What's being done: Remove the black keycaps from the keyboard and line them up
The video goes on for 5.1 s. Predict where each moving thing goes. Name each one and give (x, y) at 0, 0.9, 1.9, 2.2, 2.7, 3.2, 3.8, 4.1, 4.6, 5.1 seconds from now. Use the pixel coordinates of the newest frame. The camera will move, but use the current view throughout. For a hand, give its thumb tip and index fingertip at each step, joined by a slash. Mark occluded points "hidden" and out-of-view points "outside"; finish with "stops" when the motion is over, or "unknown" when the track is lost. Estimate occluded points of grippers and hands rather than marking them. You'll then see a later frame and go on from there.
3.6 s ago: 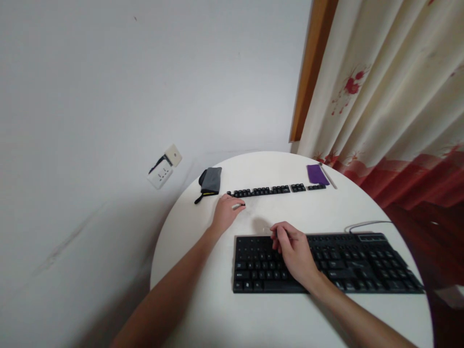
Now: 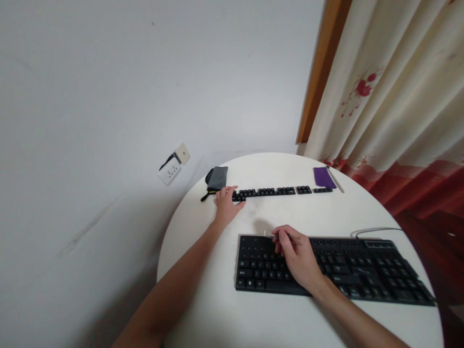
wire keycap puller: (272, 235) (273, 245) (274, 250) (274, 251) (276, 249) (277, 249) (276, 241) (277, 237) (276, 236) (281, 231)
black keycap: hidden hidden hidden (268, 259) (269, 259) (269, 258) (269, 243) (269, 234) (268, 235) (270, 227)
left hand: (242, 202)/(237, 187) (242, 198)/(238, 187) (241, 199)/(242, 187) (241, 199)/(244, 191) (264, 221)/(269, 224) (267, 228)/(271, 233) (268, 227)/(274, 228) (270, 233)/(275, 229) (272, 233)/(273, 234) (274, 231)/(277, 227)
right hand: (279, 231)/(272, 237) (277, 237)/(272, 248) (268, 248)/(266, 261) (273, 248)/(269, 258) (273, 249)/(269, 257) (274, 249)/(269, 257) (279, 235)/(273, 244) (285, 232)/(275, 240) (282, 233)/(273, 242) (287, 229)/(278, 233)

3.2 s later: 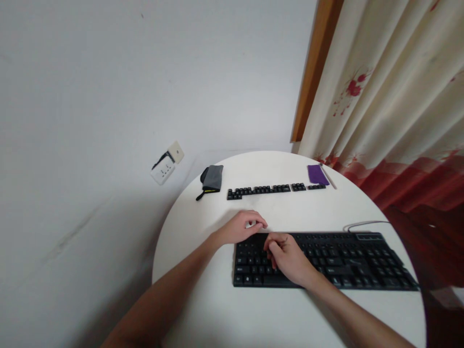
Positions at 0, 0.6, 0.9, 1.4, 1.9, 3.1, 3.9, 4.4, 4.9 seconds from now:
wire keycap puller: (273, 245) (273, 237) (273, 233) (272, 232) (277, 227) (278, 230) (277, 231) (278, 230) (281, 227)
black keycap: (266, 254) (267, 239) (267, 230) (267, 231) (269, 224) (246, 198) stops
left hand: (264, 225)/(268, 229) (265, 224)/(270, 225) (266, 229)/(271, 225) (269, 229)/(270, 231) (270, 228)/(273, 224) (247, 202)/(248, 192) (244, 200)/(242, 186) stops
right hand: (270, 245)/(266, 253) (276, 231)/(269, 241) (281, 228)/(272, 236) (278, 229)/(269, 238) (283, 225)/(274, 229) (282, 225)/(274, 230) (281, 225)/(274, 230) (282, 225)/(275, 230) (286, 224)/(279, 228)

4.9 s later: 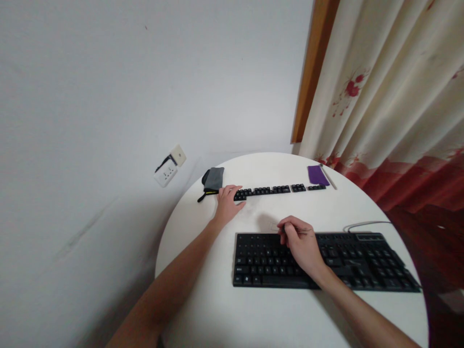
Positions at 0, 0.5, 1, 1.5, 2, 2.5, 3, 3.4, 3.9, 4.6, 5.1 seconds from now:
wire keycap puller: (279, 227) (278, 242) (276, 245) (276, 245) (277, 244) (274, 236) (274, 235) (275, 237) (277, 228) stops
black keycap: hidden hidden hidden (270, 255) (270, 254) (268, 236) (267, 234) (268, 235) (268, 223) (249, 193) (249, 200)
left hand: (243, 202)/(241, 187) (244, 199)/(244, 188) (244, 198)/(246, 189) (242, 196)/(246, 191) (266, 226)/(270, 229) (267, 232)/(272, 233) (267, 236)/(269, 232) (269, 238)/(268, 232) (273, 227)/(273, 225) (251, 196)/(252, 193) (252, 201)/(253, 201)
right hand: (284, 224)/(277, 229) (277, 241)/(274, 252) (271, 245)/(269, 255) (275, 246)/(273, 255) (276, 247)/(272, 254) (279, 233)/(274, 240) (278, 232)/(271, 242) (278, 233)/(272, 242) (282, 227)/(276, 232) stops

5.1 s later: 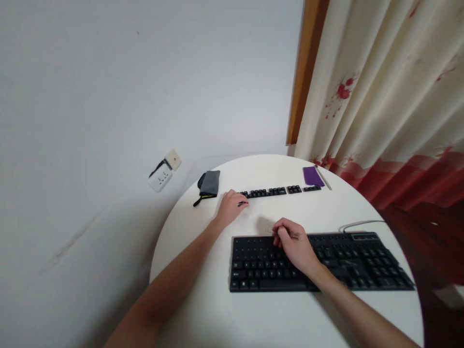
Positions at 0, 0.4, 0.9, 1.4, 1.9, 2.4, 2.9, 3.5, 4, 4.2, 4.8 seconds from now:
wire keycap puller: (275, 230) (274, 231) (274, 232) (274, 232) (278, 232) (281, 242) (280, 246) (280, 246) (275, 233) (273, 234) (276, 231)
black keycap: hidden hidden hidden hidden hidden hidden hidden (275, 257) (267, 232) (266, 234) (268, 229)
left hand: (249, 204)/(249, 204) (247, 204)/(248, 195) (245, 203)/(247, 192) (244, 203)/(244, 191) (243, 204)/(247, 198) (261, 231)/(265, 233) (261, 236)/(267, 236) (264, 242)/(267, 236) (265, 230)/(273, 225) (266, 233)/(272, 228) (270, 232)/(271, 228)
right hand: (278, 229)/(273, 234) (278, 229)/(273, 234) (278, 230)/(271, 234) (277, 231)/(271, 235) (281, 229)/(276, 234) (280, 245)/(279, 256) (273, 247)/(273, 258) (279, 247)/(277, 256) (279, 230)/(274, 240) (278, 231)/(273, 241) (279, 227)/(274, 235)

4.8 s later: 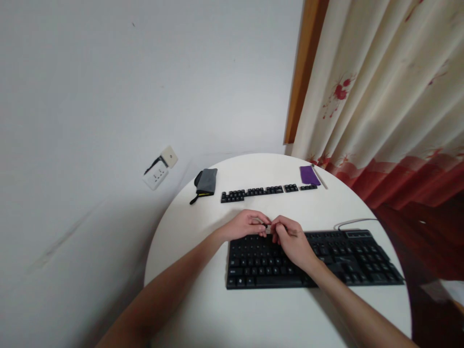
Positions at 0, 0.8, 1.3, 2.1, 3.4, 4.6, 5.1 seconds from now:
wire keycap puller: (273, 229) (274, 227) (274, 228) (274, 228) (283, 238) (283, 238) (277, 229)
black keycap: (265, 227) (248, 198) stops
black keycap: hidden hidden hidden hidden (277, 252) (279, 250) (269, 228)
left hand: (267, 230)/(268, 226) (250, 201)/(251, 198) (249, 202)/(250, 202) (247, 201)/(247, 190) (262, 233)/(266, 233) (265, 236)/(268, 232) (270, 235)/(271, 228)
right hand: (276, 225)/(271, 233) (277, 224)/(272, 230) (277, 224)/(272, 230) (277, 226)/(271, 231) (283, 236)/(282, 247) (281, 238)/(280, 248) (280, 226)/(276, 234)

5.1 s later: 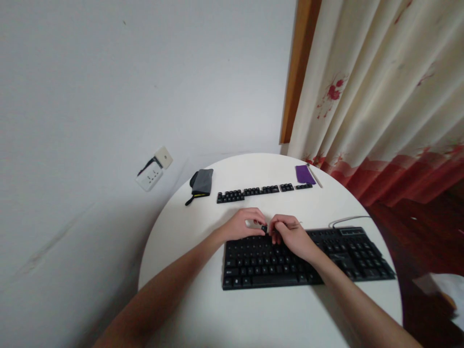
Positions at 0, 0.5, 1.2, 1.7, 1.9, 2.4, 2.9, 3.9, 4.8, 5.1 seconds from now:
wire keycap puller: (272, 229) (273, 226) (272, 227) (271, 227) (271, 228) (270, 228) (270, 229) (282, 240) (278, 244) (281, 242)
black keycap: (265, 228) (256, 208) (249, 199) stops
left hand: (266, 235)/(267, 228) (257, 210)/(257, 206) (251, 202)/(251, 199) (249, 202)/(250, 194) (247, 200)/(249, 191) (246, 200)/(248, 190) (246, 200)/(246, 190) (266, 235)/(269, 235) stops
right hand: (275, 226)/(271, 234) (275, 224)/(270, 231) (274, 225)/(270, 231) (274, 226)/(269, 233) (273, 226)/(268, 233) (272, 227)/(267, 234) (272, 227)/(267, 234) (280, 240)/(283, 249) (274, 243)/(276, 253) (281, 244)/(282, 253)

